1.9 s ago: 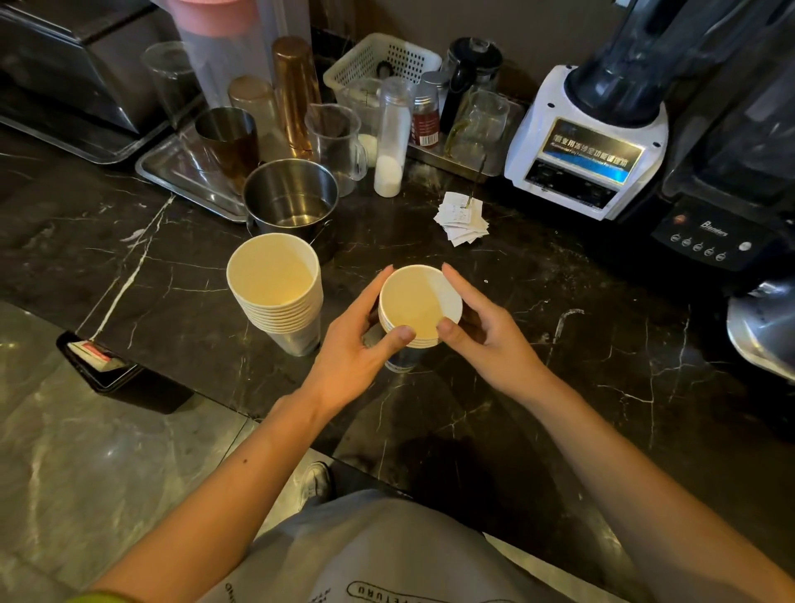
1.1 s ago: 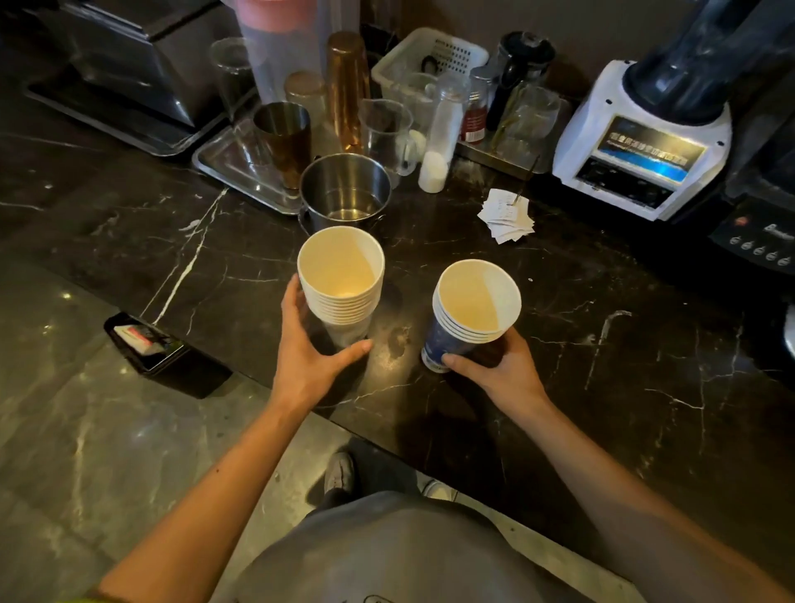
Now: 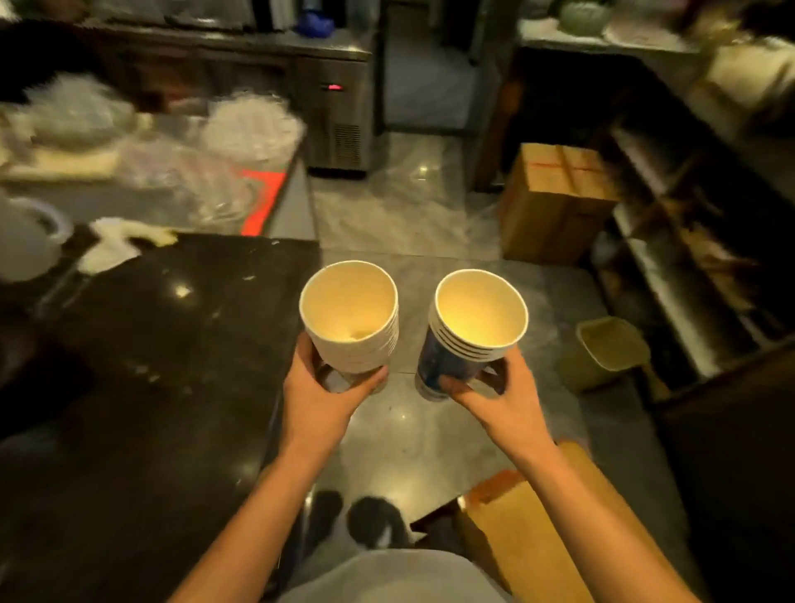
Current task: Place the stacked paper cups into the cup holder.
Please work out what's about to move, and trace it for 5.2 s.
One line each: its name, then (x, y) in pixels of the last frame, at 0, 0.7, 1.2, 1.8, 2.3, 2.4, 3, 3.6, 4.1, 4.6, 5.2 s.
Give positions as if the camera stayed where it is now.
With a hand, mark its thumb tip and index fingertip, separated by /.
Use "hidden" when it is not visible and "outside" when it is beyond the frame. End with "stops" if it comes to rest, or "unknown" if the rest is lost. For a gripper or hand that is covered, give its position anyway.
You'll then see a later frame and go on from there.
stack of blue paper cups: (468, 333) (592, 216) (636, 179) (748, 135) outside outside outside outside outside outside outside
stack of white printed paper cups: (352, 321) (517, 169) (580, 143) (702, 97) (772, 82) (785, 86) outside outside outside stops
left hand: (387, 379)/(330, 319) (509, 209)/(505, 168) (570, 172)/(569, 145) (698, 117)/(692, 98) (760, 100)/(766, 81) (772, 103)/(778, 86) outside outside outside outside outside
right hand: (442, 383)/(471, 328) (548, 218)/(600, 216) (601, 179)/(642, 182) (717, 136)/(755, 138) (771, 119)/outside (781, 121)/outside outside outside outside outside outside

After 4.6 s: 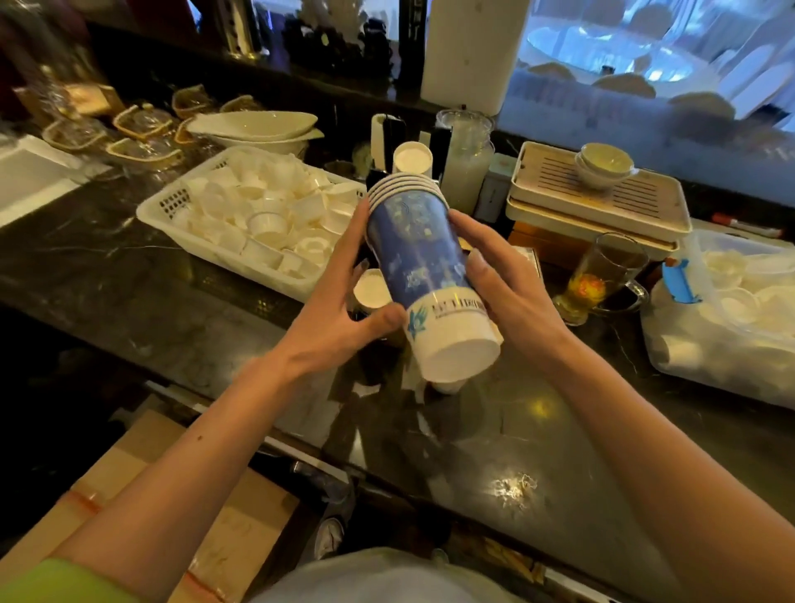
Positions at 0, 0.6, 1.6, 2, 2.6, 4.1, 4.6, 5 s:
stack of blue paper cups: (430, 276) (401, 131) (373, 198) (370, 237) (374, 299) stops
stack of white printed paper cups: (448, 384) (448, 384) (448, 384) (448, 384) (448, 384) (471, 322) (477, 320) (516, 279)
left hand: (419, 299)/(371, 204) (360, 104)/(393, 113) unknown
right hand: (464, 256)/(449, 211) (431, 110)/(409, 129) (410, 152)/(389, 186) (405, 203)/(383, 240) (390, 255)/(379, 261) (486, 348)/(495, 314) (476, 356)/(481, 314) (527, 283)/(532, 234)

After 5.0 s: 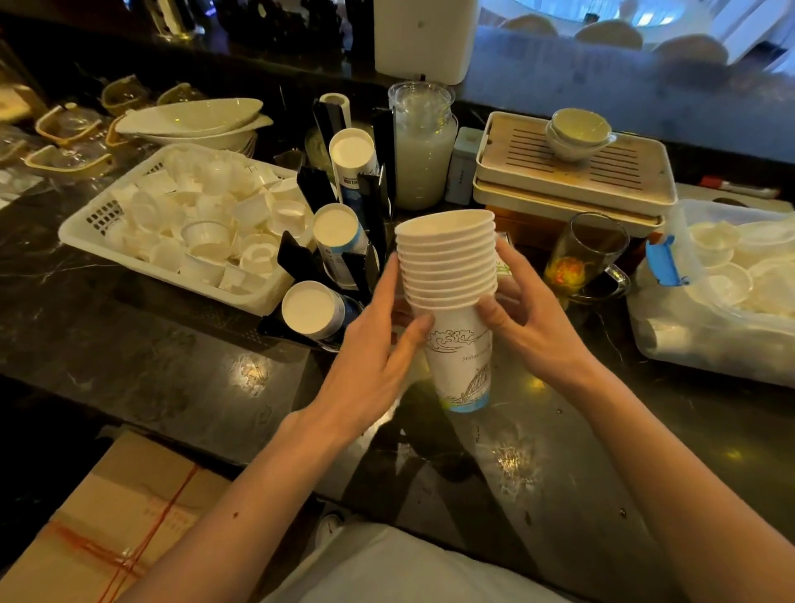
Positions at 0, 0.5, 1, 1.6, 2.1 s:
stack of white printed paper cups: (452, 305) (356, 243) (260, 150) (290, 180) (305, 217)
left hand: (430, 314)/(403, 246) (341, 196)/(329, 142) (273, 167)/(287, 182) (281, 163)/(305, 203) (306, 189)/(329, 209)
right hand: (475, 299)/(485, 234) (411, 191)/(388, 156) (340, 170)/(320, 165) (350, 168)/(349, 197) (360, 210)/(370, 231)

